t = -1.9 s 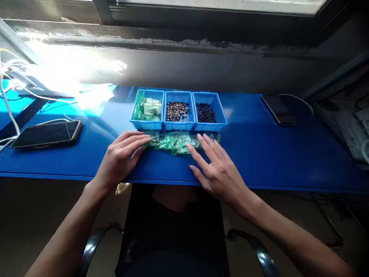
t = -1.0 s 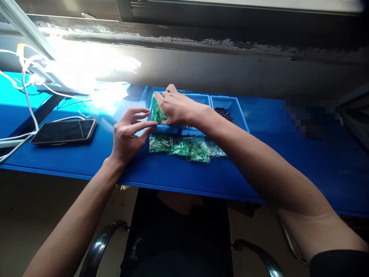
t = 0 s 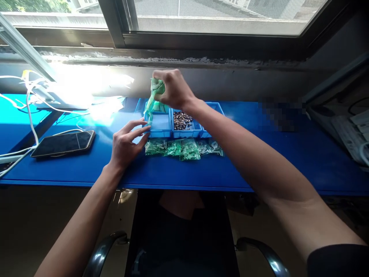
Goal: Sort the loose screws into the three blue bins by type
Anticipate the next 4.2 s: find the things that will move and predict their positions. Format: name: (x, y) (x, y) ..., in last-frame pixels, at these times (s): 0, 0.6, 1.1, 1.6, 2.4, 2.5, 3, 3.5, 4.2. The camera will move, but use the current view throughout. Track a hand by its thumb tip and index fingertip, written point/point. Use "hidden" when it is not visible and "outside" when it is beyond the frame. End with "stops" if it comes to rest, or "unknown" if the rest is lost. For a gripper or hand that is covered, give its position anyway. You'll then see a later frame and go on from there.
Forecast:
green plastic bag of white parts: hidden (162, 170) (172, 164) stops
bunch of green parts bags: (155, 91) (155, 149) (184, 152) (197, 159) (197, 159) (197, 160) (207, 158) (205, 156) (204, 155)
left hand: (148, 133)/(152, 128) (144, 149)/(151, 143) (160, 190)/(172, 183) (138, 204)/(147, 202) (132, 222)/(141, 219) (143, 218)/(153, 212) (160, 164)/(166, 162) (163, 167)/(169, 166) (163, 169)/(170, 167)
right hand: (159, 94)/(155, 91) (162, 139)/(156, 139) (192, 148)/(185, 149) (203, 158)/(198, 158) (200, 159)/(202, 159) (200, 160)/(203, 162) (208, 159)/(208, 161) stops

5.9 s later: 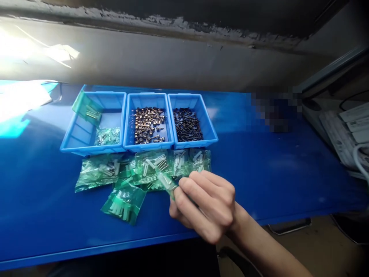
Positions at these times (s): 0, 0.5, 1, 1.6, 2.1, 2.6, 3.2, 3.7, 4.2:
green plastic bag of white parts: hidden hidden outside (111, 189) (105, 198) stops
bunch of green parts bags: (168, 184) (164, 184) (156, 201) (158, 199) (198, 215) (172, 219) (181, 210) stops
green zip bag of parts: (88, 108) (88, 108) (88, 108) (88, 108) (88, 108) (80, 100) (112, 121) (107, 128) (84, 99)
small green bag of parts: (108, 136) (108, 136) (108, 136) (108, 136) (108, 136) (108, 136) (107, 134) (106, 133) (87, 107)
right hand: (172, 196)/(178, 200) (175, 189)/(175, 193) (180, 178)/(167, 177) (152, 172)/(171, 163) (192, 203)/(194, 191) (175, 225)/(168, 191) (191, 193)/(189, 165) (196, 195)/(194, 172) (203, 203)/(207, 189)

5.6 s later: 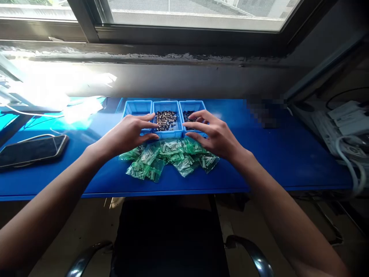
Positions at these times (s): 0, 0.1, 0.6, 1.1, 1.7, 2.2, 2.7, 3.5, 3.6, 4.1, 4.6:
green plastic bag of white parts: (153, 171) (153, 171) (153, 171) (153, 171) (153, 171) (153, 171) (158, 166) stops
left hand: (159, 137)/(162, 125) (158, 134)/(162, 127) (158, 136)/(161, 129) (154, 132)/(160, 127) (154, 134)/(160, 129) (136, 176)/(150, 166) (153, 194)/(161, 176) (156, 138)/(159, 122) (154, 135)/(158, 116) (158, 134)/(161, 126) (159, 133)/(160, 124)
right hand: (188, 135)/(185, 127) (183, 133)/(179, 127) (185, 133)/(178, 126) (144, 175)/(146, 154) (165, 178)/(153, 162) (186, 170)/(197, 147) (184, 178)/(192, 155) (196, 129)/(188, 124) (191, 115)/(184, 108) (180, 125)/(173, 121) (168, 132)/(162, 125)

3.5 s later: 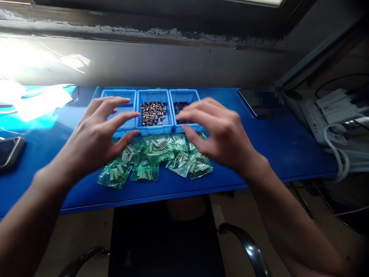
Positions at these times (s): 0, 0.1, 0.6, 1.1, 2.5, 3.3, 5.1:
handful of silver screws: hidden hidden hidden (154, 117) hidden (135, 164) (135, 164)
left hand: (139, 136)/(142, 117) (137, 132)/(141, 109) (141, 131)/(145, 121) (143, 130)/(145, 119) (116, 109)/(123, 116) (145, 132)/(141, 117) (143, 136)/(139, 119)
right hand: (186, 124)/(177, 118) (180, 107)/(171, 98) (167, 119)/(159, 114) (155, 127)/(148, 119) (135, 145)/(136, 161) (155, 115)/(153, 123) unknown

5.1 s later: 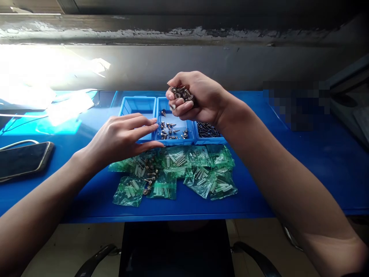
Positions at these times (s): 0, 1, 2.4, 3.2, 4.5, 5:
handful of silver screws: hidden (253, 161) hidden (172, 165) stops
left hand: (160, 147)/(157, 129) (172, 174)/(181, 165) (157, 217)/(164, 215) (147, 203)/(149, 200) (141, 197)/(144, 204) (148, 134)/(148, 130)

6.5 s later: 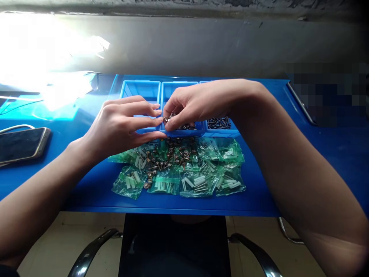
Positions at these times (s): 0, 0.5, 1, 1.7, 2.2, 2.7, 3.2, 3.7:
small handful of silver screws: (172, 121) (178, 123) (167, 137) (173, 135) (175, 146) stops
left hand: (164, 137)/(163, 127) (161, 136)/(157, 129) (159, 129)/(149, 131) (164, 135)/(154, 126) (162, 133)/(157, 126) (163, 134)/(162, 128) stops
right hand: (166, 129)/(174, 132) (172, 141)/(174, 136) (177, 141)/(167, 152) (171, 143)/(175, 146) unknown

